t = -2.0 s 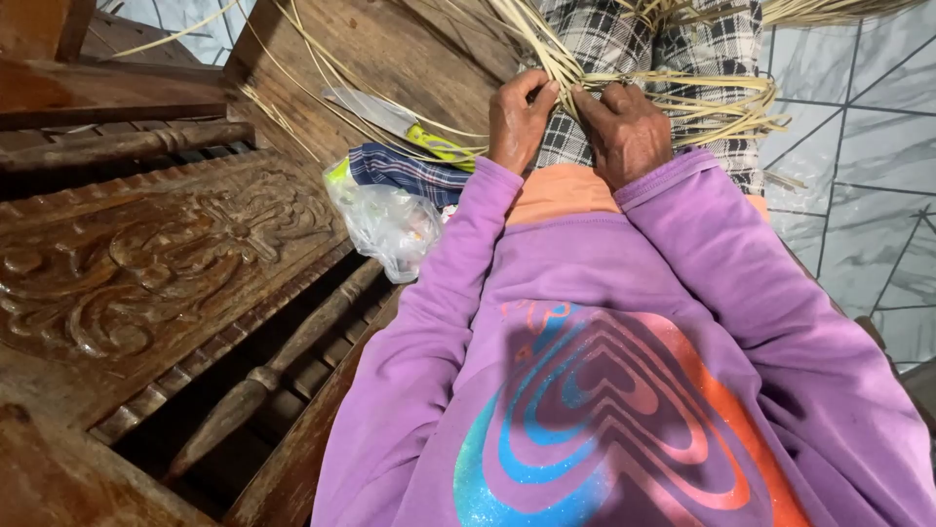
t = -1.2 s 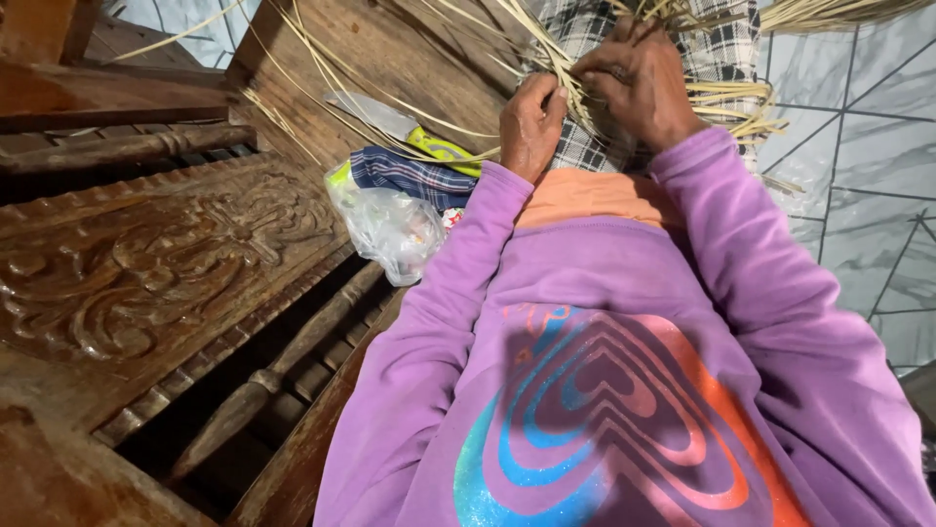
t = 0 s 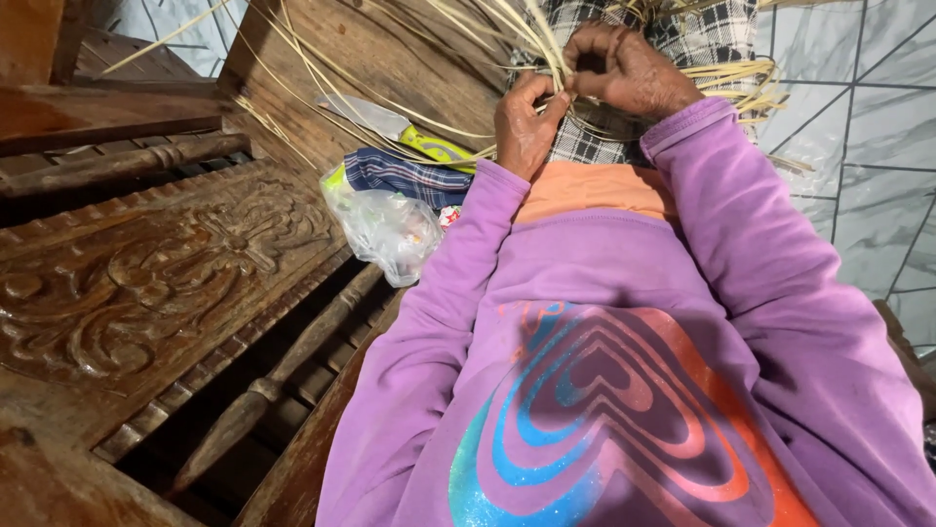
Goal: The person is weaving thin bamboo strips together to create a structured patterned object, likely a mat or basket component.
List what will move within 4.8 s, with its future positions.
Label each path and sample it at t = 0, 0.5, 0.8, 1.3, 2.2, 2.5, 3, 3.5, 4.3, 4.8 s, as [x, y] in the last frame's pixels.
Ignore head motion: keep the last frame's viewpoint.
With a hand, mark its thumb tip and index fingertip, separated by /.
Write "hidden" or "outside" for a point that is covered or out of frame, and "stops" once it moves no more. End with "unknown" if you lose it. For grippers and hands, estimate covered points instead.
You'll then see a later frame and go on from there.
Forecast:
left hand: [565, 98]/[555, 101] [565, 98]/[556, 96] [568, 98]/[558, 102] [568, 104]/[560, 98] [559, 103]/[555, 101] [561, 99]/[558, 95] [570, 110]/[561, 111] [572, 107]/[561, 110] [566, 94]/[560, 97] [551, 72]/[548, 81]
right hand: [576, 88]/[570, 77] [570, 80]/[574, 68] [568, 75]/[562, 66] [567, 80]/[572, 78] [555, 87]/[556, 72] [558, 79]/[562, 72] [561, 70]/[564, 68] [558, 66]/[559, 64] [561, 132]/[607, 87] [768, 46]/[774, 51]

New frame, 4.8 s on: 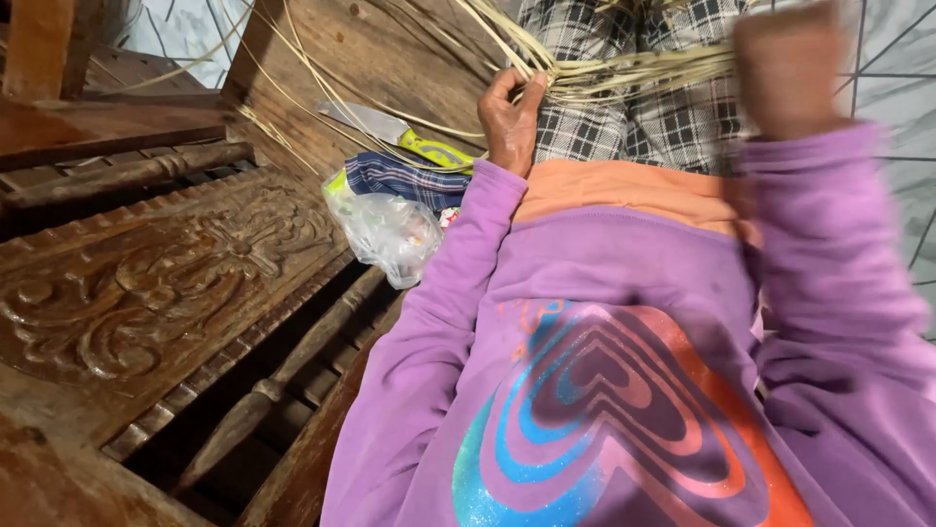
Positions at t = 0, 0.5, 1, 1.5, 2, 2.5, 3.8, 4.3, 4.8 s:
partly woven bundle of bamboo strips: [553, 78] [567, 77] [561, 83] [557, 90] [559, 87] [562, 83] [571, 85] stops
left hand: [542, 79]/[540, 88] [555, 82]/[548, 94] [549, 82]/[533, 107] [536, 93]/[534, 95] [538, 90]/[529, 91] [544, 88]/[533, 90] [549, 93]/[545, 98] stops
right hand: [759, 43]/[765, 49] [825, 133]/[814, 83] [556, 112]/[576, 107] [562, 109]/[578, 105] [565, 101]/[580, 109] [567, 103]/[570, 102] [590, 92]/[595, 90] [588, 120]/[595, 119] [587, 105]/[591, 112]

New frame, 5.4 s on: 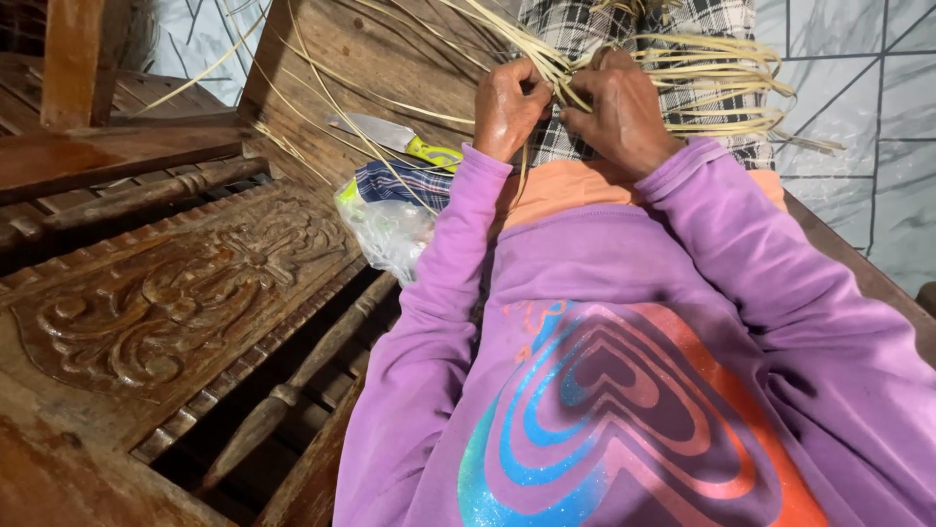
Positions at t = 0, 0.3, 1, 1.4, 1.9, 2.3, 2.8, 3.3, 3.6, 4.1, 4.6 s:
partly woven bundle of bamboo strips: [565, 82] [562, 80] [565, 79] [562, 81] [566, 79] [571, 78] [581, 77] [585, 77] [590, 79] [580, 77] [579, 78]
left hand: [544, 88]/[537, 94] [543, 87]/[537, 95] [546, 89]/[539, 95] [544, 81]/[538, 88] [549, 85]/[545, 91] [554, 95]/[552, 95] [570, 88]/[565, 87] [574, 93]/[568, 94] [570, 92]/[570, 94] [563, 90]/[559, 95] [562, 92]/[558, 95]
right hand: [569, 115]/[578, 106] [584, 105]/[584, 105] [534, 149]/[543, 158] [582, 118]/[578, 115] [616, 71]/[615, 77] [620, 72]/[616, 78] [635, 77]/[625, 74] [700, 75]/[696, 72] [785, 85]/[785, 75] unknown

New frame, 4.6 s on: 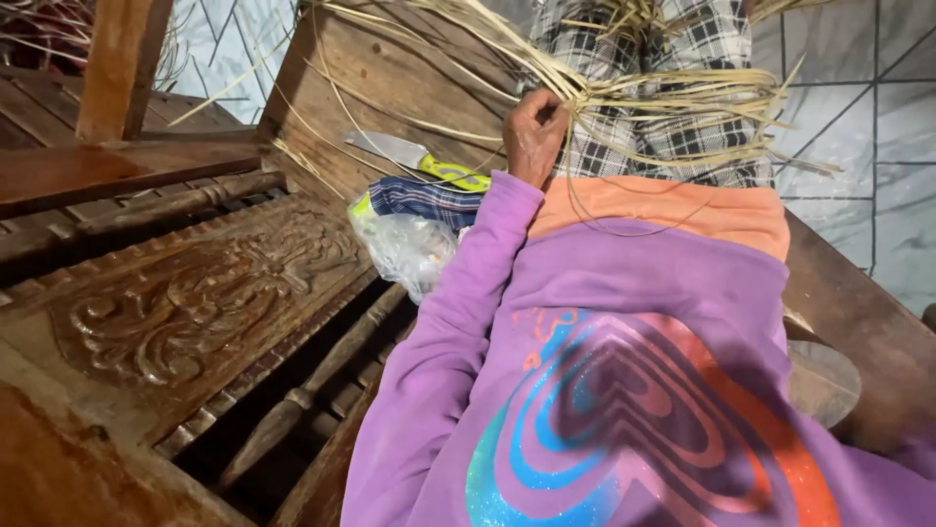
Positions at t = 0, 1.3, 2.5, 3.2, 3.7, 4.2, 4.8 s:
partly woven bundle of bamboo strips: [581, 95] [580, 99] [579, 103] [579, 100] [577, 92] [586, 85] [571, 125]
left hand: [564, 108]/[561, 111] [565, 111]/[562, 110] [567, 104]/[559, 103] [570, 101]/[562, 96] [570, 85]/[559, 85] [549, 116]/[556, 136] [531, 74]/[541, 77]
right hand: [820, 125]/[811, 121] [585, 132]/[593, 136] [596, 111]/[599, 110] [588, 104]/[593, 85] [581, 103]/[589, 55] [618, 82]/[619, 80] [604, 133]/[602, 131]

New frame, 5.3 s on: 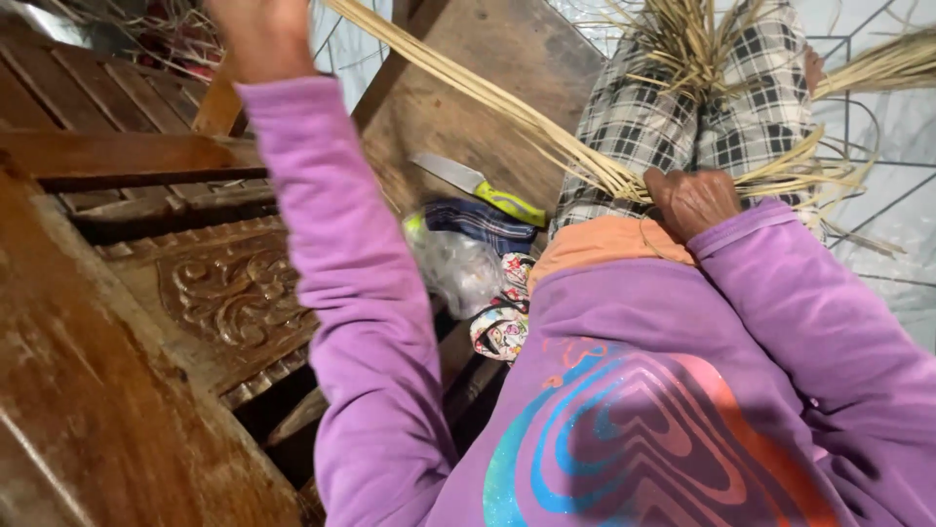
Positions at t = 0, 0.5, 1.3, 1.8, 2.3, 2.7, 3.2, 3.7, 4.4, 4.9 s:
partly woven bundle of bamboo strips: [632, 186] [626, 159] [625, 153] [608, 127] [624, 132] stops
right hand: [660, 189]/[671, 204] [650, 157]/[666, 180] [657, 153]/[666, 169] [775, 117]/[768, 135] unknown

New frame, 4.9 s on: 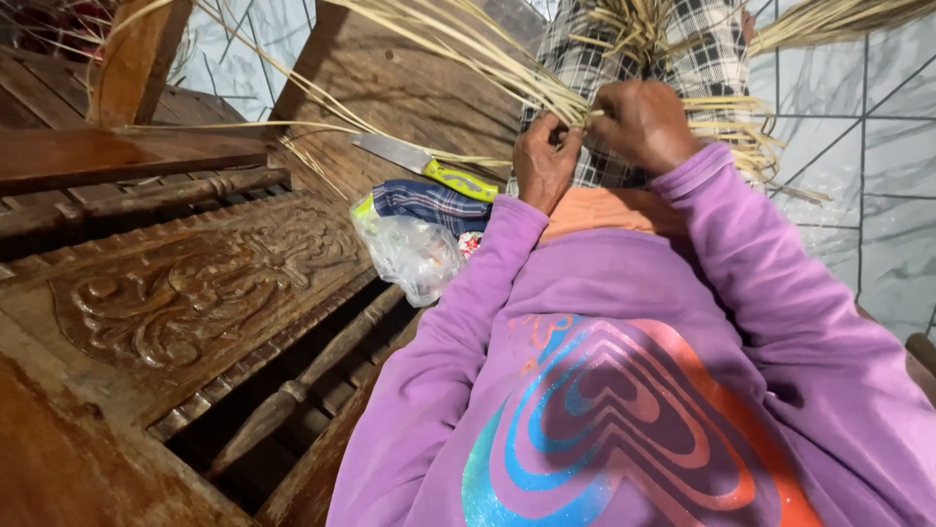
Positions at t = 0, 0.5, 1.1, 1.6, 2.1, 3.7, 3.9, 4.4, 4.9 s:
partly woven bundle of bamboo strips: [584, 113] [575, 108] [582, 108] [579, 109] [580, 107] [588, 109] [595, 114] [594, 101] [613, 81]
left hand: [576, 132]/[567, 136] [563, 122]/[565, 114] [570, 122]/[567, 116] [569, 126]/[566, 123] [573, 103]/[552, 139] [584, 116]/[570, 119] [590, 116]/[577, 111] [583, 109]/[574, 112] [600, 80]/[599, 75]
right hand: [594, 119]/[602, 124] [609, 144]/[604, 165] [599, 105]/[608, 106] [597, 108]/[605, 113] [599, 105]/[602, 111] [894, 127]/[863, 93] [656, 130]/[651, 114] [581, 153]/[617, 83] [608, 116]/[634, 110]

